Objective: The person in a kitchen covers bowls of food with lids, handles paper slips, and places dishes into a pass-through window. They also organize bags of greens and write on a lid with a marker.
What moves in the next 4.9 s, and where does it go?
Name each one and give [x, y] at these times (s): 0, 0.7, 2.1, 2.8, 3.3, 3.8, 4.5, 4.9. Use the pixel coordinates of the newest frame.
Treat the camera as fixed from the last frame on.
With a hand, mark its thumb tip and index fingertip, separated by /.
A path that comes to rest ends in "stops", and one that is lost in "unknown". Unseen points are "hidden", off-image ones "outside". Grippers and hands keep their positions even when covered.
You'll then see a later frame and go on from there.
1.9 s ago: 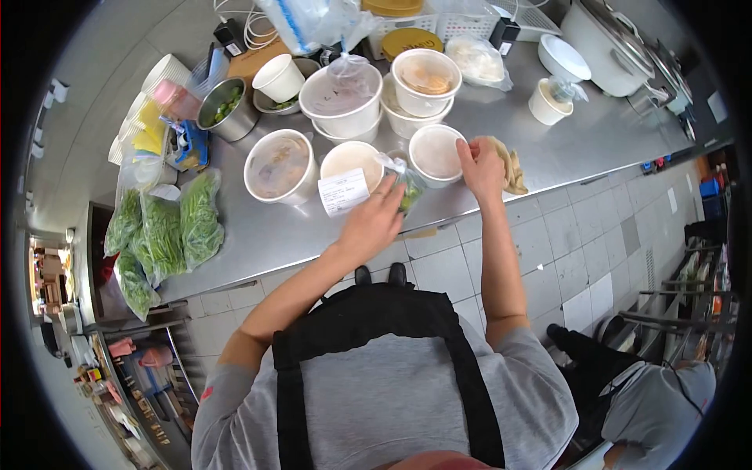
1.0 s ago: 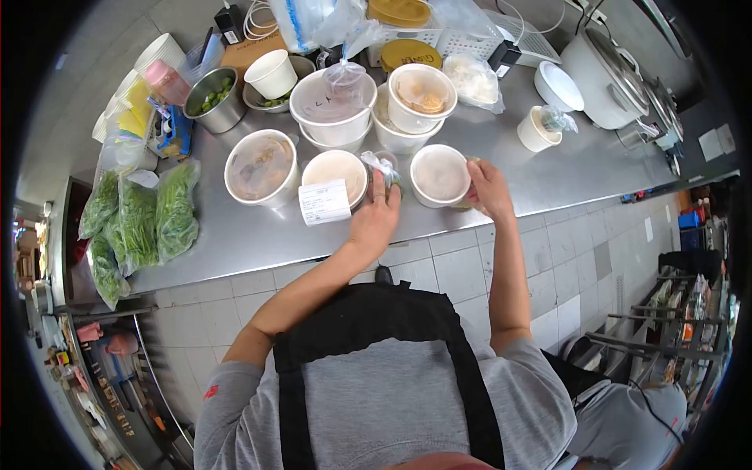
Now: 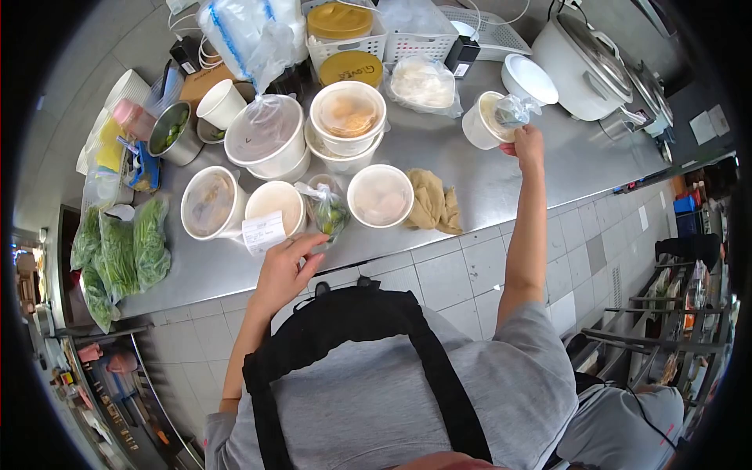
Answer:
small white cup with sauce packet: [491, 120] [500, 132] stops
left hand: [317, 258]/[324, 239] [315, 268]/[321, 249] [242, 254]/[242, 251] [205, 248]/[206, 238] [154, 302]/[157, 299] [155, 306]/[156, 304] stops
right hand: [517, 130]/[511, 124] [522, 146]/[520, 144] [437, 190]/[442, 191] [462, 167]/[471, 155] [230, 173]/[246, 140] [225, 156]/[239, 125] [133, 162]/[134, 161] [129, 150]/[135, 137]

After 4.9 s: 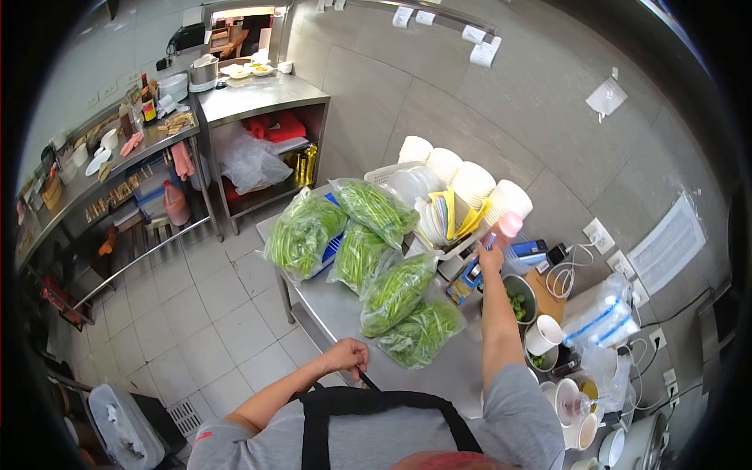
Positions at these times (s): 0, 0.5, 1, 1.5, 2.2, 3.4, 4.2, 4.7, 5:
blue and white marker: [489, 243] [511, 283] [523, 416] [533, 446] [523, 440] outside [576, 442] [539, 408] [527, 398]
black marker cap: hidden [485, 286] [500, 411] [511, 441] [508, 437] [483, 432] [482, 399] stops
left hand: [362, 361]/[366, 363] [416, 340]/[420, 333] [493, 418]/[496, 407] [508, 448]/[504, 436] [505, 445]/[501, 432] [479, 440]/[481, 429] [478, 401]/[486, 396] stops
right hand: [478, 246]/[488, 247] [521, 280]/[514, 278] [552, 404]/[529, 414] [556, 436]/[533, 443] [565, 434]/[540, 446] unknown

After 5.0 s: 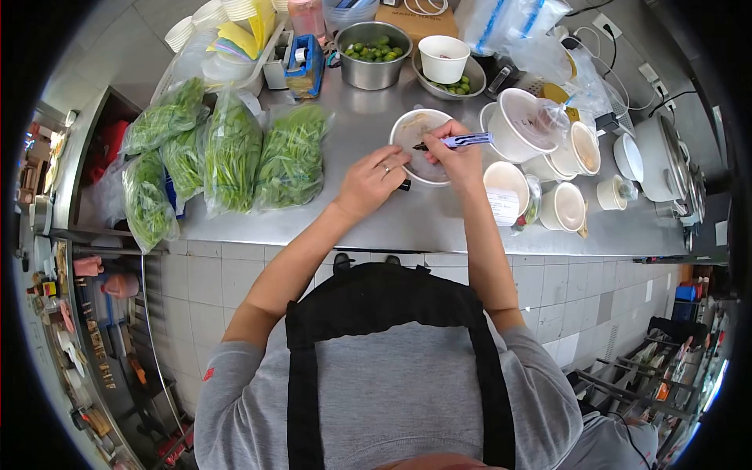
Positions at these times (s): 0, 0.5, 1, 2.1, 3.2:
left hand: [399, 177]/[397, 173] [399, 174]/[398, 171] [398, 173]/[398, 171] [400, 175]/[398, 171] [414, 183]/[406, 173]
right hand: [427, 136]/[433, 139] [422, 141]/[431, 147] [425, 140]/[433, 145] [435, 137]/[440, 142] [444, 134]/[450, 140]

